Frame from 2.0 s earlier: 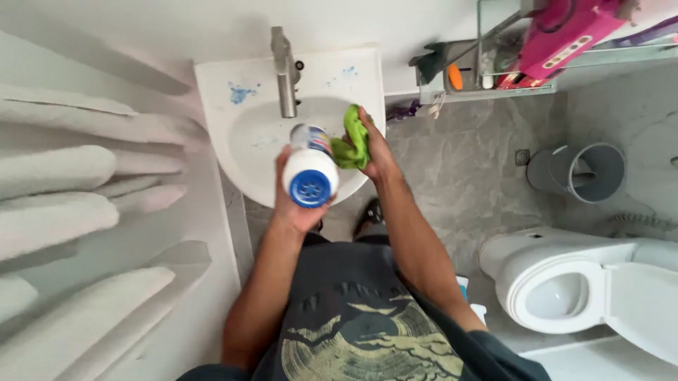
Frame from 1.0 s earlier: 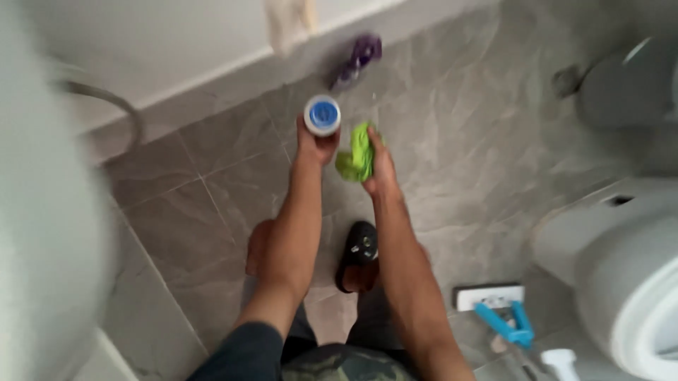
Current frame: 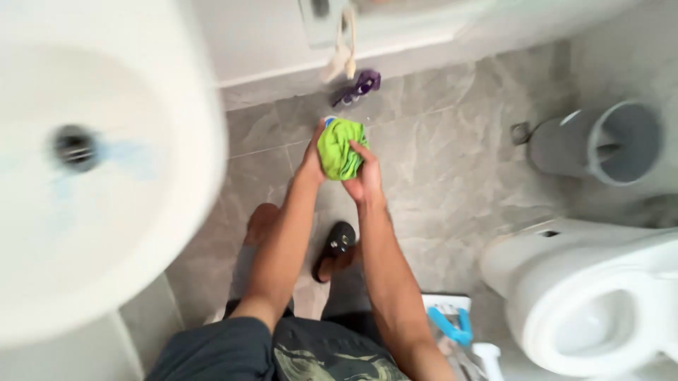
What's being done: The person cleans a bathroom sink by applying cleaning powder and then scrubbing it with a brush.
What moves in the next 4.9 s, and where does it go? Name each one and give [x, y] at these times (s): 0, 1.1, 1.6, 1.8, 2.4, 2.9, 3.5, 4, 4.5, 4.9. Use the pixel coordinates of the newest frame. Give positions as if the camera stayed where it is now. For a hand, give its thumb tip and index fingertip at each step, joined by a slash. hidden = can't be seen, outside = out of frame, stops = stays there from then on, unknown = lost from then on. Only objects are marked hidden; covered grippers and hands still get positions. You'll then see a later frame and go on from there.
lime green cloth: [341, 149] outside outside outside outside [70, 1] [125, 12] [103, 45] [138, 132] outside
left hand: [317, 121]/[344, 125] outside outside outside outside outside outside outside outside outside
right hand: [353, 141]/[343, 131] outside outside outside [77, 31]/outside [63, 32]/outside [127, 44]/outside [121, 85]/[57, 37] [145, 176]/[100, 115] [137, 34]/outside

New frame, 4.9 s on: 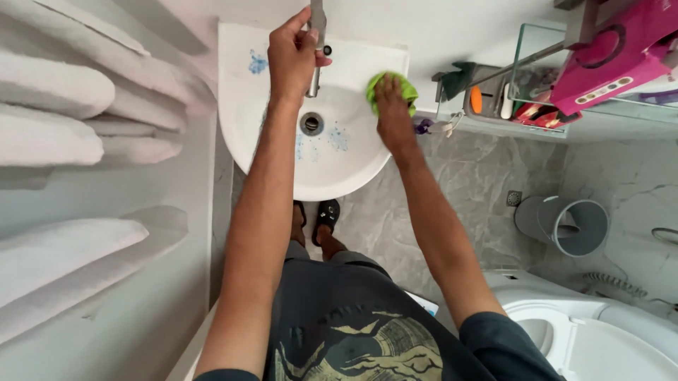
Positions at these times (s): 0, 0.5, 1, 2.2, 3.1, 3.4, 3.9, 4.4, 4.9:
lime green cloth: [391, 93] [360, 139] [314, 163] [334, 161] [318, 144] [312, 126] [308, 126] [308, 127] [302, 132]
left hand: [313, 32]/[309, 6] [319, 36]/[314, 12] [254, 111]/[257, 106] [258, 142]/[262, 137] [267, 139]/[270, 136] [282, 109]/[284, 100] [336, 56]/[339, 39] [354, 59]/[325, 51] [340, 62]/[333, 54]
right hand: [391, 108]/[378, 79] [350, 154]/[345, 140] [291, 161]/[295, 156] [309, 163]/[300, 149] [316, 139]/[313, 139] [315, 111]/[308, 99] [321, 103]/[306, 98] [321, 96]/[302, 93] [308, 104]/[300, 104]

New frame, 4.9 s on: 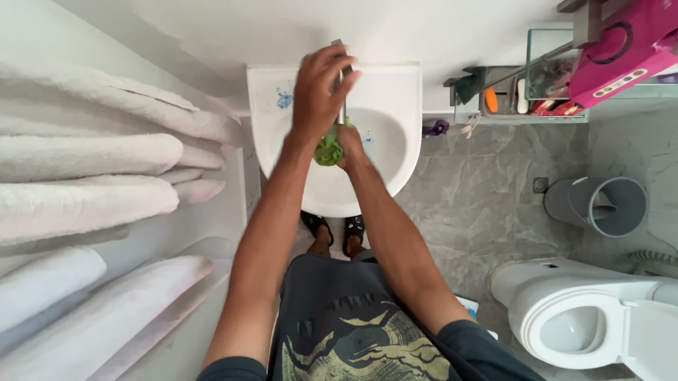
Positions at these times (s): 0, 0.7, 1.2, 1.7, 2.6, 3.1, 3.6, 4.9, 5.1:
lime green cloth: [329, 149] [340, 132] [332, 142] [329, 148] [331, 140] [331, 133] [333, 143] [337, 150] [339, 150]
left hand: [365, 83]/[357, 77] [313, 114]/[324, 120] [325, 132]/[323, 135] [322, 138]/[317, 137] [317, 122]/[314, 139] [332, 145]/[321, 134] [327, 133]/[323, 129] [336, 74]/[322, 35] [335, 75]/[328, 35]
right hand: [332, 123]/[324, 123] [375, 119]/[337, 120] [326, 123]/[322, 123] [329, 129]/[330, 134] [351, 116]/[331, 119] [327, 125]/[326, 116] [348, 116]/[333, 115] [334, 125]/[329, 136] [338, 123]/[335, 135]

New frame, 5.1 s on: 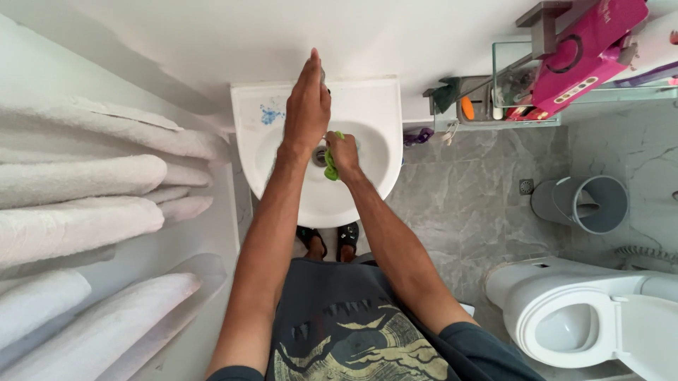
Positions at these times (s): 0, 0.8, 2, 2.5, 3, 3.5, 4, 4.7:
white cleaning powder bottle with blue cap: hidden [395, 161] [395, 161] [395, 161] [399, 164] [444, 186] [455, 198] [254, 165]
lime green cloth: [332, 160] [358, 140] [459, 93] stops
left hand: [323, 89]/[315, 52] [365, 154]/[358, 125] [452, 122]/[459, 107] [406, 185]/[404, 175] [394, 172]/[402, 156] [445, 197]/[448, 171] [410, 194]/[424, 186] [243, 168]/[222, 152]
right hand: [329, 134]/[327, 146] [380, 143]/[375, 120] [469, 141]/[466, 132] [419, 203]/[417, 195] [403, 188]/[404, 181] [430, 188]/[446, 177] [459, 224]/[484, 186] [366, 179]/[360, 169]

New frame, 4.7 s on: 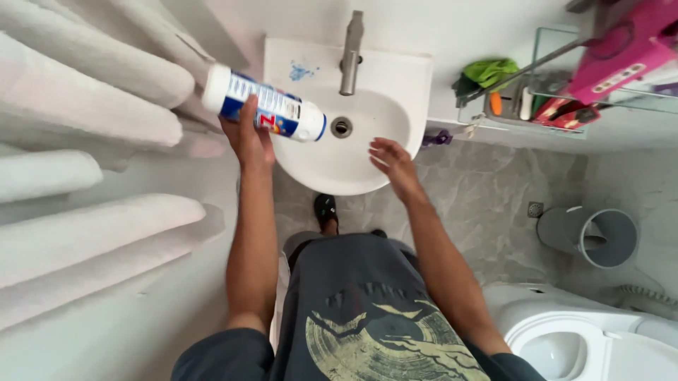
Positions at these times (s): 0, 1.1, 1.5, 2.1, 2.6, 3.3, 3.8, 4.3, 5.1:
white cleaning powder bottle with blue cap: [265, 104] [258, 107] [317, 120] [336, 122] [340, 132] [378, 49] [375, 47] [385, 42] [373, 46]
left hand: [253, 100]/[234, 83] [250, 104]/[226, 94] [304, 113]/[277, 108] [327, 110]/[302, 109] [322, 125]/[316, 119] [382, 43]/[330, 41] [391, 41]/[326, 41] [398, 40]/[335, 36] [373, 38]/[322, 38]
right hand: [380, 150]/[375, 140] [403, 125]/[397, 117] [425, 127]/[418, 118] [447, 131]/[439, 123] [459, 124]/[450, 115] [466, 120]/[457, 112] stops

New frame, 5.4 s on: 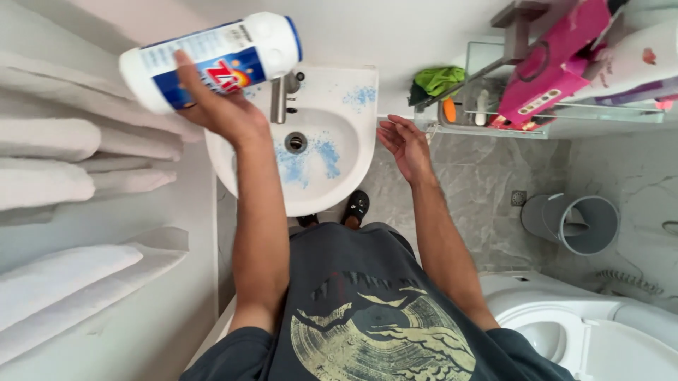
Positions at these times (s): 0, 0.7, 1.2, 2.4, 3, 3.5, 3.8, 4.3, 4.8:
white cleaning powder bottle with blue cap: [210, 61] [98, 92] [113, 79] [134, 62] [186, 105] [184, 132] [179, 138] [182, 136] [180, 147]
metal faucet lever: [276, 51] [276, 51] [276, 51] [276, 51] [270, 56] [262, 51] [262, 51] [251, 50] [269, 47]
left hand: [189, 66]/[169, 64] [82, 84]/[44, 103] [104, 68]/[60, 84] [114, 60]/[94, 69] [143, 102]/[168, 100] [140, 129]/[165, 121] [137, 138]/[162, 128] [139, 132]/[165, 123] [139, 145]/[162, 134]
right hand: [400, 124]/[390, 116] [355, 122]/[345, 115] [327, 107]/[317, 98] [258, 72]/[269, 44] [250, 69]/[258, 37] [262, 111]/[251, 116] [291, 70]/[287, 91] [253, 60]/[261, 90] [284, 62]/[289, 43]

